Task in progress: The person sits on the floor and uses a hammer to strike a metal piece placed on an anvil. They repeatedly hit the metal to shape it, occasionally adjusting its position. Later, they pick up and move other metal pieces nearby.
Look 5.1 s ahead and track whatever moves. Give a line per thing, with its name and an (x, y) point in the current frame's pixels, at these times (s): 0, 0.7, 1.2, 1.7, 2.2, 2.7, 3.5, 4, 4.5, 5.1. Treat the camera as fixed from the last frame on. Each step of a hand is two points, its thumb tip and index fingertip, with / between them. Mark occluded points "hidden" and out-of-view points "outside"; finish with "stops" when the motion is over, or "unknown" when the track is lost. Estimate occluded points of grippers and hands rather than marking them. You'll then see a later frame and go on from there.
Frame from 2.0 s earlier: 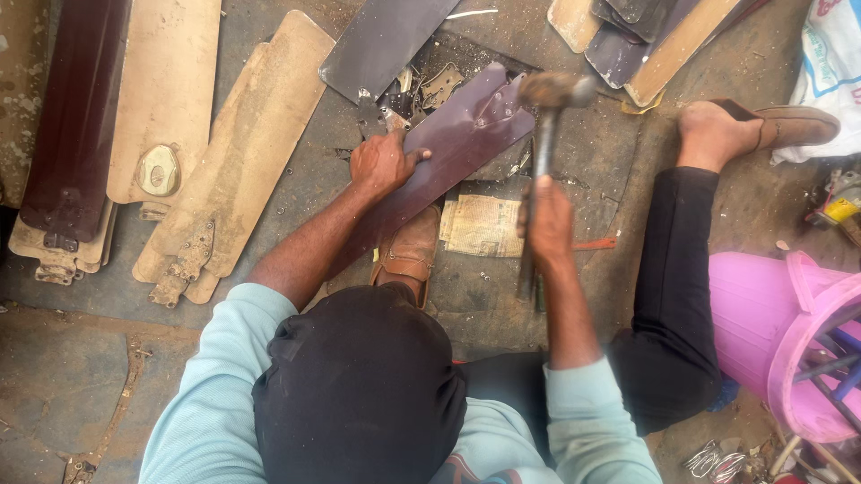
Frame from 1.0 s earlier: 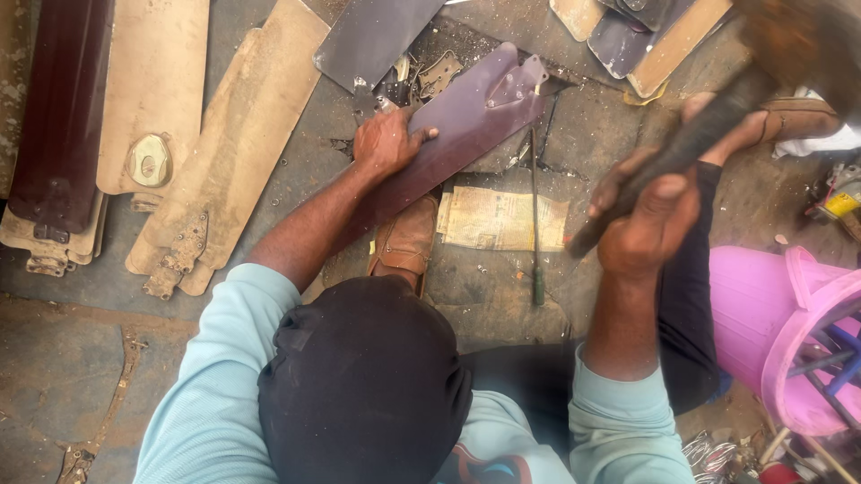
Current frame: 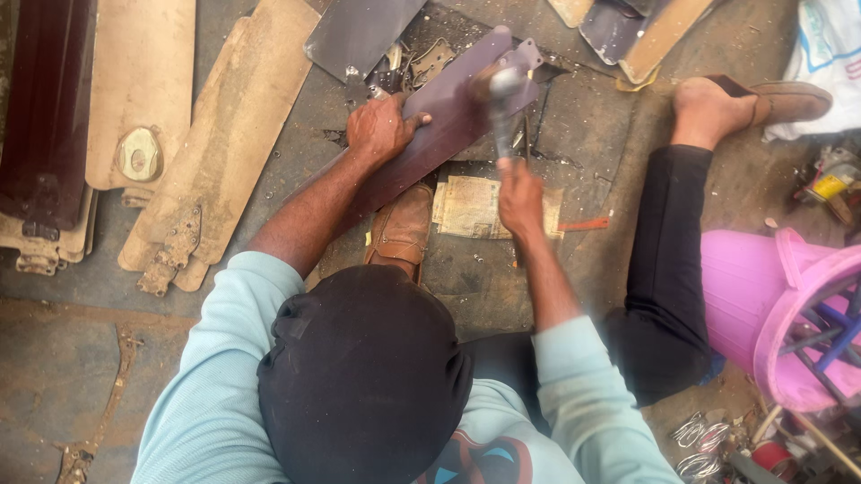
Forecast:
maroon metal fan blade with bracket: (436, 129) (424, 137) (420, 137) (423, 132) (424, 134) (415, 136) (449, 100) (396, 149) (430, 123) (384, 159)
metal-handled hammer: (507, 141) (524, 139) (559, 158) (513, 140) (509, 124) (505, 122) (544, 200) (550, 204) (571, 198) (578, 220)
left hand: (429, 121)/(407, 108) (417, 130)/(389, 127) (416, 128)/(389, 121) (416, 128)/(387, 121) (421, 123)/(390, 111) (414, 122)/(386, 120) (415, 170)/(417, 98) (370, 128)/(392, 140) (408, 180)/(410, 117) (370, 227)/(368, 155)
right hand: (508, 161)/(505, 182) (525, 163)/(519, 162) (560, 190)/(533, 205) (516, 166)/(506, 187) (514, 139)/(512, 159) (509, 138)/(507, 165) (528, 204)/(524, 219) (540, 222)/(554, 218) (547, 212)/(559, 209) (523, 222)/(534, 217)

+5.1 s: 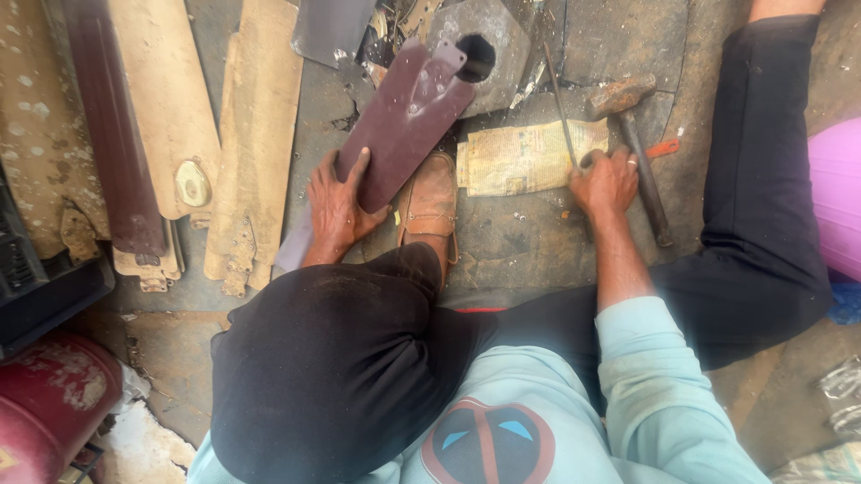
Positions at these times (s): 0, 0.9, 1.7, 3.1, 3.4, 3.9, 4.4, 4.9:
maroon metal fan blade with bracket: (385, 148) (394, 172) (377, 178) (368, 156) (250, 169) (317, 129) (333, 138) (397, 173)
steel punch: hidden hidden hidden hidden (388, 185) (372, 163) (380, 174) (575, 183)
left hand: (388, 215)/(365, 149) (399, 232)/(378, 169) (369, 211)/(327, 177) (329, 190)/(332, 199) (250, 206)/(274, 210) (285, 186)/(296, 211) (295, 189)/(300, 223) (366, 185)/(342, 192)
right hand: (573, 176)/(587, 168) (565, 166)/(575, 159) (594, 161)/(601, 159) (580, 164)/(584, 162) (561, 169)/(569, 165) (370, 187)/(373, 178) (370, 179)/(366, 167) (573, 180)/(573, 167)

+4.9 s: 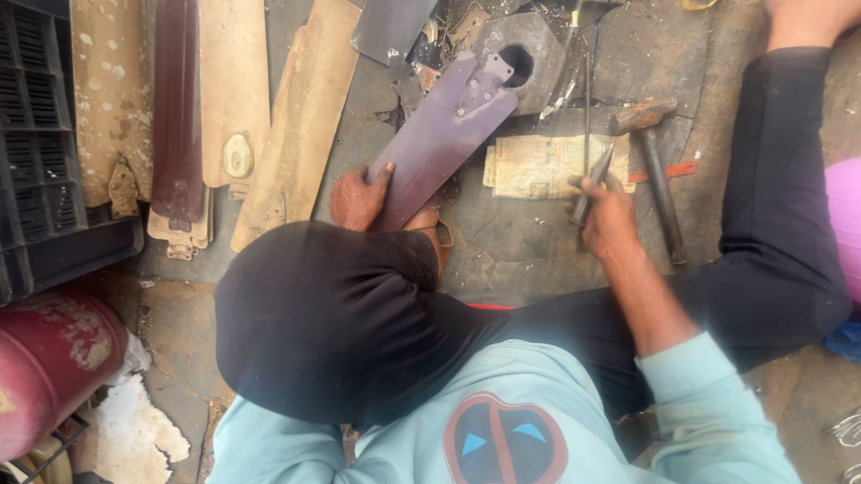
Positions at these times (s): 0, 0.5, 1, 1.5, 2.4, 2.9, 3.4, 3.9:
maroon metal fan blade with bracket: (422, 159) (424, 160) (399, 161) stops
steel punch: (592, 186) (559, 192) (553, 158) (521, 31) (460, 55) (460, 55) (460, 58) (465, 65)
left hand: (392, 166)/(367, 173) (403, 168)/(376, 159) (439, 165)/(448, 122) (528, 53)/(524, 30) (481, 65)/(474, 50) (486, 67)/(477, 49) (484, 71)/(479, 59) (486, 76)/(482, 60)
right hand: (591, 181)/(591, 171) (557, 205)/(573, 179) (552, 160)/(562, 144) (600, 112)/(646, 64) (641, 154)/(678, 119) (644, 153)/(680, 121) (643, 155)/(678, 125) (643, 174)/(678, 157)

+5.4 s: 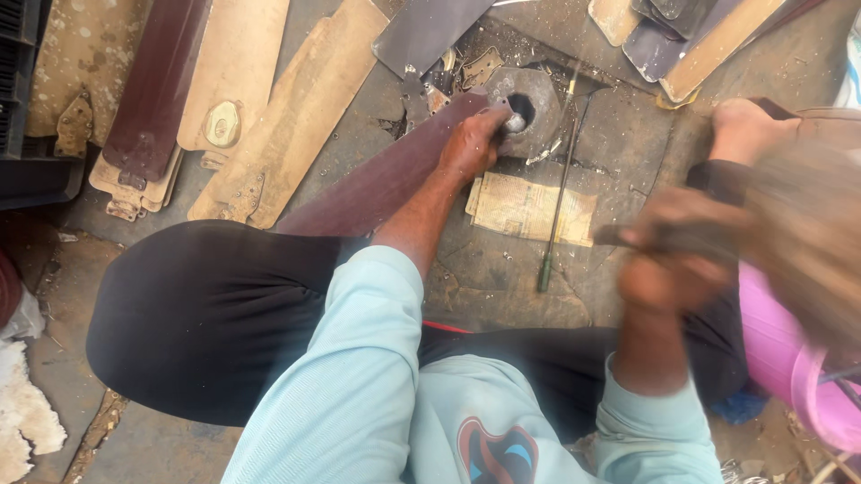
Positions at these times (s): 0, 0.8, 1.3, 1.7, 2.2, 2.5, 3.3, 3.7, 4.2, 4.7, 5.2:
maroon metal fan blade with bracket: (393, 175) (393, 175) (393, 175) (434, 168) (433, 166) (424, 164) (415, 161) (419, 162) (424, 168) (418, 174) (418, 174)
metal-handled hammer: (747, 239) (539, 199) (568, 236) (578, 241) (579, 239) (572, 242) (578, 241) (579, 239) (577, 238) (572, 236) (569, 240)
steel punch: (506, 125) (498, 131) (477, 102) (470, 102) (478, 108) (478, 109) (472, 99) (483, 100) (498, 104) (498, 101) (505, 110)
left hand: (505, 138)/(515, 118) (496, 139)/(507, 116) (494, 118)/(495, 99) (484, 102)/(482, 92) (490, 110)/(485, 98) (486, 107)/(480, 96) (477, 94)/(470, 84) (487, 100)/(477, 88) (510, 112)/(503, 98) (510, 119)/(512, 105) (517, 128)/(519, 115)
right hand: (631, 206)/(617, 186) (545, 203)/(553, 204) (570, 220)/(551, 239) (565, 222)/(546, 236) (548, 217)/(539, 233) (536, 223)/(531, 232) (536, 222)/(530, 231) (538, 222)/(532, 231) (537, 222)/(533, 231) (532, 225)/(531, 234) (529, 233)/(532, 239)

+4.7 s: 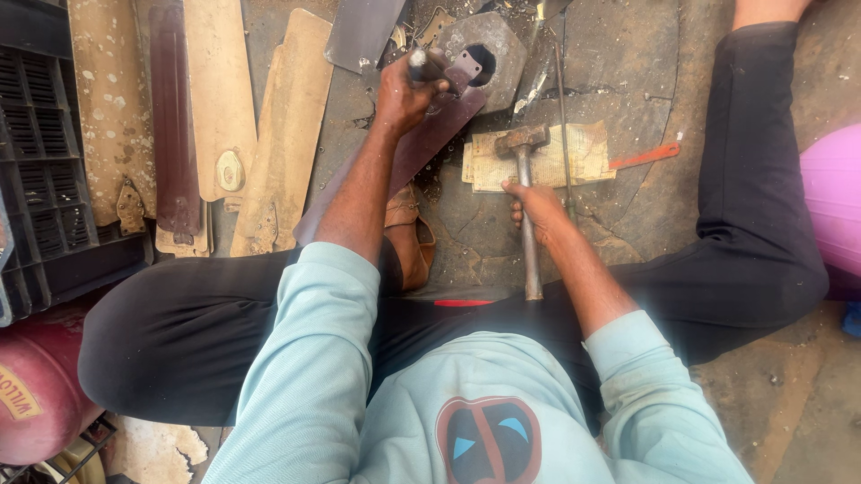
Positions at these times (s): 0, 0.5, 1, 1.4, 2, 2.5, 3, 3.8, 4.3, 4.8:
maroon metal fan blade with bracket: (408, 153) (408, 153) (408, 153) (408, 153) (408, 153) (408, 153) (408, 153) (408, 153) (425, 161) (431, 165)
metal-handled hammer: (526, 192) (522, 198) (522, 199) (521, 200) (519, 188) (476, 167) (489, 173) (521, 198) (519, 195) (520, 191)
steel punch: (426, 69) (434, 76) (435, 79) (434, 81) (450, 82) (444, 97) (407, 109) (427, 21) (391, 62) (425, 70)
left hand: (445, 83)/(443, 68) (453, 91)/(450, 76) (451, 93)/(452, 80) (451, 94)/(451, 81) (456, 94)/(463, 77) (434, 105)/(451, 81) (421, 121)/(417, 93) (441, 22)/(440, 12) (418, 69)/(414, 60) (444, 82)/(439, 68)
right hand: (505, 187)/(512, 196) (503, 196)/(513, 202) (503, 200)/(513, 205) (500, 202)/(511, 205) (505, 194)/(515, 203) (492, 197)/(487, 159) (503, 214)/(500, 187) (525, 188)/(528, 212) (512, 202)/(521, 211) (513, 200)/(523, 207)

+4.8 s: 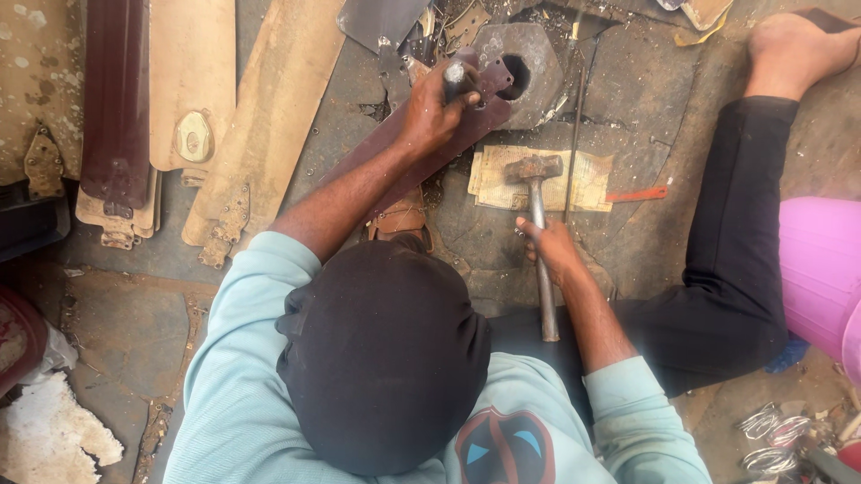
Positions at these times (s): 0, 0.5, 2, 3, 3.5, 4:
metal-handled hammer: (538, 223) (540, 222) (541, 215) (560, 174) stops
steel punch: (456, 81) (451, 78) (400, 96) (418, 109) (427, 102) (429, 87)
left hand: (475, 98)/(472, 82) (472, 98)/(472, 82) (402, 88)/(405, 96) (429, 104)/(427, 100) (437, 97)/(434, 99) (436, 79)/(428, 81)
right hand: (519, 224)/(523, 230) (520, 225)/(524, 230) (518, 223)/(526, 233) (477, 151)/(498, 133) (489, 133)/(507, 125) (492, 123)/(505, 117)

